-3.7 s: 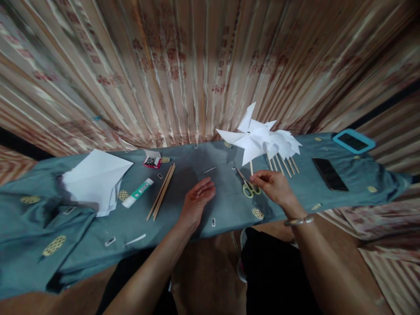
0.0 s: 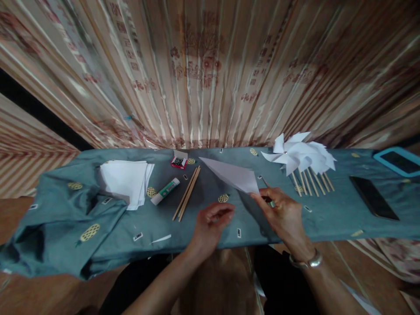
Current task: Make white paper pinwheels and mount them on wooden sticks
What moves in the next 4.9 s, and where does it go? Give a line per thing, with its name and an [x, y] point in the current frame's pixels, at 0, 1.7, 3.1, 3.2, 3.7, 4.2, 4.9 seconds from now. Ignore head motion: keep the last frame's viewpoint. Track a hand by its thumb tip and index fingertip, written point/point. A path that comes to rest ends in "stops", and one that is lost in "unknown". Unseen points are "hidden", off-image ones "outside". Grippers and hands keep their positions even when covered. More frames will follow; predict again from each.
creased square white paper sheet: [235, 175] [235, 196] [232, 198] [232, 197] [232, 198] [232, 197] [239, 206]
square white paper sheet: [126, 181] hidden [141, 179] stops
right hand: [254, 194]/[255, 197] [251, 213]/[247, 208] [250, 203]/[249, 197] [250, 203]/[249, 197] [249, 203]/[248, 197] [241, 210]/[244, 194] [253, 218]/[256, 199]

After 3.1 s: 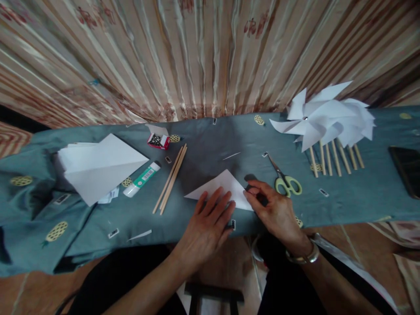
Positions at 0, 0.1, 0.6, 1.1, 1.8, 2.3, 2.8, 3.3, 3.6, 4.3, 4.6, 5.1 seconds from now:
creased square white paper sheet: [222, 190] [222, 189] [222, 189] [221, 188] [226, 192] [228, 195] [226, 193] [245, 192] [234, 202] [232, 218] [228, 217] [228, 215]
left hand: [230, 228]/[237, 207] [230, 229]/[235, 206] [232, 230]/[234, 205] [234, 233]/[233, 205] [220, 234]/[219, 205] [202, 238]/[198, 208] [202, 231]/[195, 206] [226, 229]/[239, 221] [228, 228]/[237, 223] [205, 232]/[214, 228] [210, 244]/[214, 232] [206, 229]/[206, 210]
right hand: [248, 191]/[247, 183] [248, 191]/[247, 182] [246, 191]/[246, 182] [235, 201]/[240, 181] [251, 208]/[256, 186] [270, 210]/[265, 189] [243, 207]/[246, 196] [258, 221]/[254, 222] [240, 238]/[236, 227] [260, 236]/[248, 234] [252, 230]/[247, 230] [245, 212]/[244, 199]

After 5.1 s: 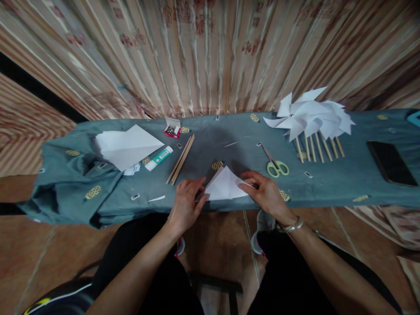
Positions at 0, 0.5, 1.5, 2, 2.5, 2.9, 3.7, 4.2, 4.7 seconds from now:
left hand: [208, 194]/[208, 179] [232, 211]/[232, 188] [229, 213]/[230, 189] [228, 212]/[229, 188] [227, 212]/[228, 188] [228, 212]/[228, 188] [228, 211]/[228, 188] [227, 212]/[228, 188] [220, 215]/[222, 190]
right hand: [239, 184]/[240, 177] [240, 182]/[240, 176] [239, 179]/[239, 172] [239, 178]/[239, 171] [238, 179]/[238, 172] [237, 179]/[238, 173] [237, 179]/[238, 173] [233, 205]/[227, 196] [247, 211]/[237, 196]

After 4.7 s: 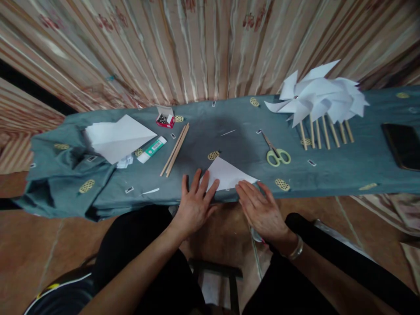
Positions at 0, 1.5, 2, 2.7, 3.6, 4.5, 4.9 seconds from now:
creased square white paper sheet: [224, 175] [217, 178] [216, 176] [211, 169] [231, 153] [211, 126] [197, 118]
green-handled scissors: [274, 151] [274, 151] [274, 151] [274, 151] [274, 151] [264, 153] [253, 147]
left hand: [216, 207]/[218, 182] [184, 216]/[196, 197] [200, 202]/[190, 175] [190, 177]/[183, 157] [218, 163]/[217, 164] [205, 136]/[202, 132] [192, 131]/[190, 129]
right hand: [244, 203]/[234, 187] [255, 195]/[246, 180] [239, 178]/[239, 160] [236, 172]/[229, 168] [258, 150]/[252, 147] [269, 159]/[270, 155] [258, 152]/[252, 151]

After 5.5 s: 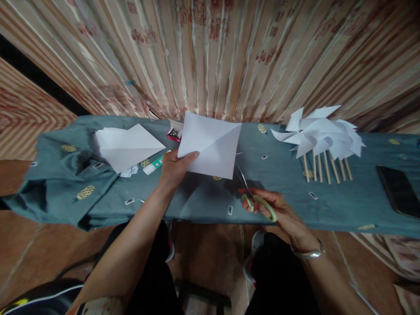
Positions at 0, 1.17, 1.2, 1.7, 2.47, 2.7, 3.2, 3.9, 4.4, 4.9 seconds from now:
creased square white paper sheet: [209, 146] [214, 150] [214, 149] [215, 150] [214, 149] [215, 149] [221, 154] [221, 154] [226, 159] [227, 160]
green-handled scissors: [251, 196] [245, 198] stops
left hand: [199, 153]/[196, 153] [205, 158]/[201, 155] [204, 158]/[201, 155] [204, 157]/[201, 156] [203, 157]/[201, 155] [203, 157]/[201, 155] [210, 162]/[208, 159] [209, 162]/[207, 159] [213, 166]/[211, 162] [214, 167]/[212, 164]
right hand: [251, 206]/[241, 193] [242, 208]/[234, 197] [242, 209]/[234, 197] [242, 210]/[233, 200] [240, 210]/[233, 199] [240, 210]/[233, 199] [240, 208]/[233, 200] [239, 210]/[234, 198] stops

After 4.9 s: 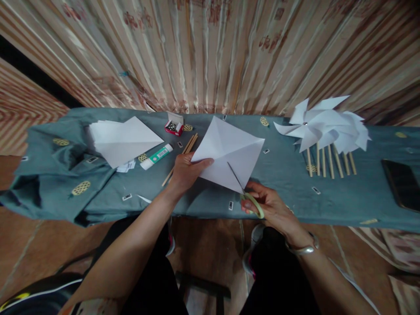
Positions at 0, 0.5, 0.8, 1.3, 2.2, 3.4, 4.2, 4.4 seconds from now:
creased square white paper sheet: [228, 154] [228, 156] [229, 155] [229, 156] [223, 163] [244, 153] [229, 154] [228, 148]
green-handled scissors: [244, 192] [245, 192] [245, 192] [245, 192] [296, 166] [278, 158] [266, 159] [260, 162]
left hand: [214, 161]/[212, 158] [216, 163]/[213, 160] [215, 163]/[212, 161] [215, 164]/[213, 161] [211, 166]/[209, 163] [236, 173]/[234, 166] [234, 165]/[228, 155] [228, 162]/[221, 153]
right hand: [240, 206]/[237, 190] [239, 205]/[237, 189] [238, 205]/[237, 190] [239, 204]/[236, 190] [277, 180]/[280, 165] [259, 165]/[271, 149] [246, 167]/[254, 156] [242, 170]/[248, 161]

